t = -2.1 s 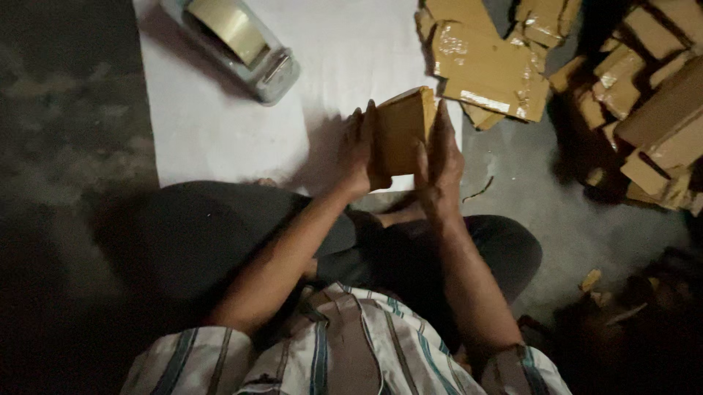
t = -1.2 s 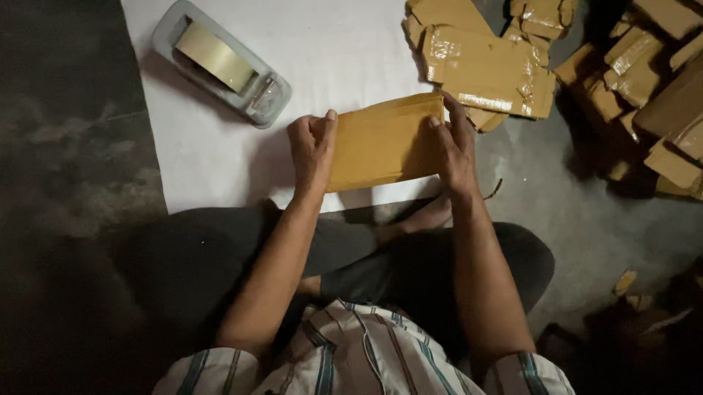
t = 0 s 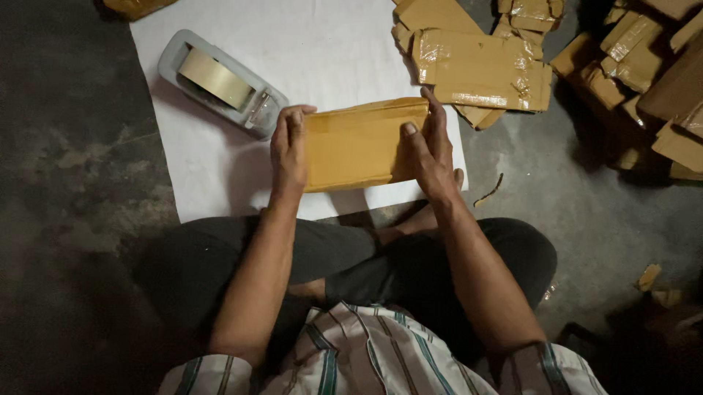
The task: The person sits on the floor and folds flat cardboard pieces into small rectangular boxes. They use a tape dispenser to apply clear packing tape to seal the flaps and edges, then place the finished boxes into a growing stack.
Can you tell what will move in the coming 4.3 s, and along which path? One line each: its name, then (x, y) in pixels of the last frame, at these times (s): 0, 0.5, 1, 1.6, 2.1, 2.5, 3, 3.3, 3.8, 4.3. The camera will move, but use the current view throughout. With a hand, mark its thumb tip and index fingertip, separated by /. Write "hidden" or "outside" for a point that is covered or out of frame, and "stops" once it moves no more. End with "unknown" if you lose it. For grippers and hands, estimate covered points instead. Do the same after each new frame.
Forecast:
folded yellow-brown cardboard box: (362, 144) (355, 144) (365, 150) (363, 154) (380, 145) (366, 148) (370, 147) (393, 140) (405, 140) (408, 135)
left hand: (296, 115)/(311, 114) (298, 126)/(298, 122) (285, 146)/(310, 129) (301, 139)/(304, 124) (337, 143)/(311, 90) (310, 127)/(312, 114) (324, 128)/(320, 120) (344, 138)/(348, 137) (359, 147)/(355, 137) (398, 208)/(388, 158)
right hand: (408, 125)/(426, 90) (399, 129)/(424, 90) (453, 119)/(421, 115) (446, 139)/(415, 140) (444, 139)/(445, 80) (401, 165)/(431, 85) (412, 154)/(444, 87) (387, 198)/(404, 115) (405, 179)/(415, 95) (405, 177)/(409, 108)

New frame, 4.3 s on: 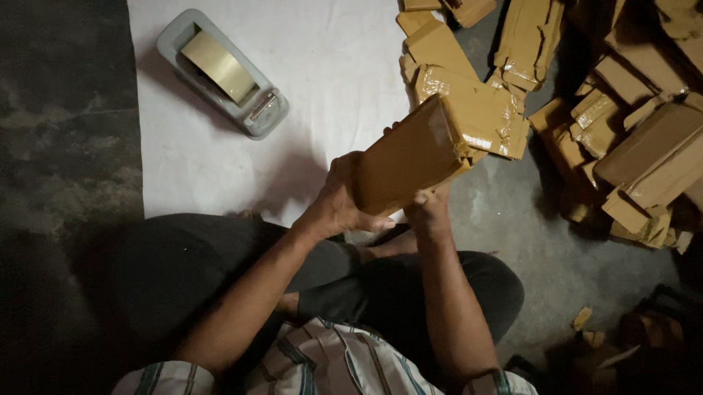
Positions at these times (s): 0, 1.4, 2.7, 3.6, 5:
folded yellow-brown cardboard box: (412, 156) (407, 156) (384, 179) (390, 137) hidden
small brown tape scrap: hidden hidden (380, 163) hidden (380, 121)
left hand: (389, 224)/(385, 174) (383, 205)/(360, 134) (365, 185)/(376, 187) (323, 132)/(291, 108) (167, 66)/(155, 54)
right hand: (412, 196)/(417, 130) (469, 154)/(457, 118) (407, 169)/(429, 128) (436, 129)/(445, 114) (379, 138)/(384, 124)

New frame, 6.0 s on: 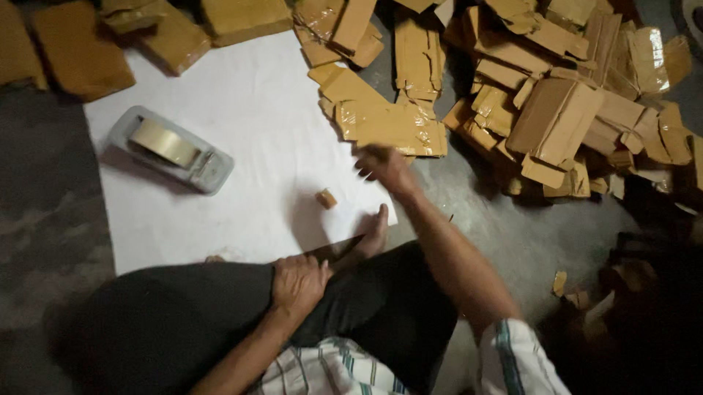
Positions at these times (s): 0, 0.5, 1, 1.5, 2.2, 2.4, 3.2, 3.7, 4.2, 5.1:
narrow creased cardboard piece: (417, 55) (432, 67) (454, 44) (382, 145) (407, 146) (416, 145) (420, 154) (424, 156) (425, 163) (370, 184)
left hand: (323, 268)/(309, 269) (312, 301)/(305, 300) (326, 285)/(313, 289) (324, 288)/(313, 293) (325, 290)/(314, 292) (325, 290)/(314, 294) (324, 288)/(312, 292) (323, 287)/(311, 287) (324, 286)/(313, 285) (363, 204)/(366, 208)
right hand: (364, 159)/(359, 154) (421, 98)/(459, 101) (448, 104)/(454, 89) (405, 173)/(414, 160) (416, 162)/(426, 157) (427, 164)/(435, 164) (429, 176)/(437, 175) (439, 172)/(450, 171) (430, 169)/(443, 174) (390, 204)/(421, 169)

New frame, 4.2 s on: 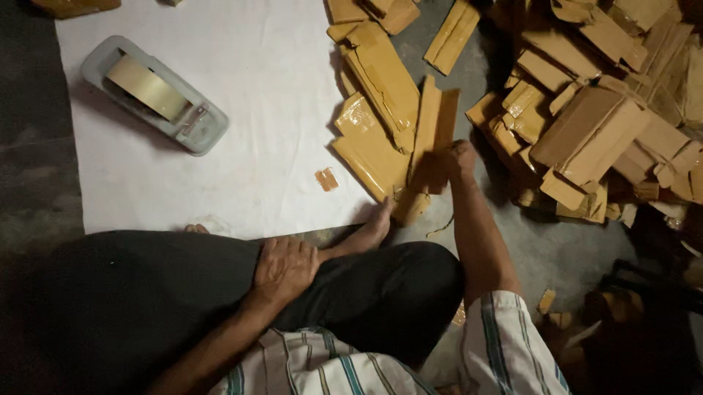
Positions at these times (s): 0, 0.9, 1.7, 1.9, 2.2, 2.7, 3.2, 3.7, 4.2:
taped cardboard carton with end flaps: (371, 154) (371, 154) (371, 154) (371, 154) (371, 154) (371, 154) (377, 167) (335, 187) (323, 188)
narrow creased cardboard piece: (433, 134) (395, 134) (379, 160) (374, 162) (384, 148) (521, 304) (514, 313) (499, 333) (499, 333)
left hand: (314, 251)/(302, 249) (372, 166)/(373, 171) (355, 155)/(360, 145) (378, 170)/(354, 139) (383, 176)/(346, 133) (307, 228)/(306, 218) (310, 231)/(309, 222) (363, 198)/(359, 180) (305, 178)/(264, 153)
right hand: (435, 142)/(448, 149) (400, 171)/(442, 135) (396, 189)/(392, 175) (393, 192)/(383, 178) (407, 178)/(404, 166) (560, 304)/(563, 297) (415, 187)/(437, 161) (397, 230)/(403, 224) (366, 182)/(356, 173)

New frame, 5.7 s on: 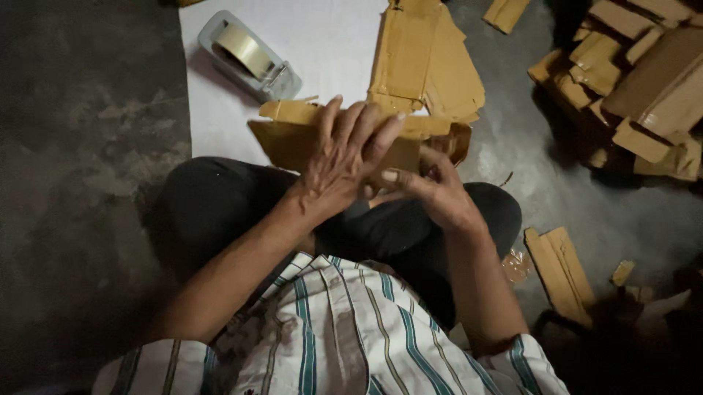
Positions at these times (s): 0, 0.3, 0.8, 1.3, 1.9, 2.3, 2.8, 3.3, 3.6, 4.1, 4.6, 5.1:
taped cardboard carton with end flaps: (357, 139) (363, 143) (376, 137) (376, 155) (364, 169) (360, 172) (356, 182) (364, 186) (360, 186) (381, 157) (353, 126) (346, 207)
left hand: (389, 185)/(393, 116) (371, 152)/(374, 105) (384, 180)/(355, 90) (397, 200)/(351, 91) (388, 202)/(367, 112) (381, 211)/(378, 130) (380, 218)/(388, 148) (387, 225)/(403, 157) (386, 222)/(402, 146) (391, 193)/(383, 110) (303, 90)/(311, 100) (361, 185)/(372, 153)
right hand: (392, 176)/(385, 154) (388, 178)/(395, 132) (441, 132)/(437, 124) (445, 129)/(440, 119) (418, 152)/(416, 131) (415, 163)/(409, 143) (415, 178)/(409, 149) (414, 164)/(417, 143) (411, 165)/(412, 144) (420, 165)/(434, 123) (391, 207)/(431, 137) (359, 234)/(372, 139)

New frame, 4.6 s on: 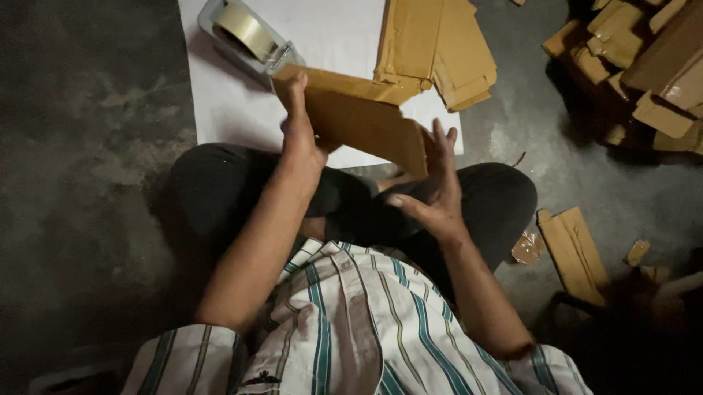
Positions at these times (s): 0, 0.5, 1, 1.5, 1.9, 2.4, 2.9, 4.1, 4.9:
taped cardboard carton with end flaps: (351, 118) (353, 204) (382, 135) (388, 140) (375, 153) (374, 159) (377, 164) (376, 163) (373, 172)
left hand: (302, 82)/(313, 91) (367, 178)/(377, 144) (375, 170)/(354, 128) (356, 144)/(345, 96) (345, 137)/(358, 111) (349, 136)/(364, 117) (373, 159)/(370, 125) (374, 150)/(371, 145) (377, 145)/(378, 136)
right hand: (399, 199)/(438, 122) (368, 229)/(376, 129) (351, 176)/(438, 116) (362, 177)/(448, 123) (380, 169)/(402, 138) (404, 158)/(400, 151) (406, 146)/(404, 145) (423, 116)/(406, 118) (411, 132)/(391, 124)

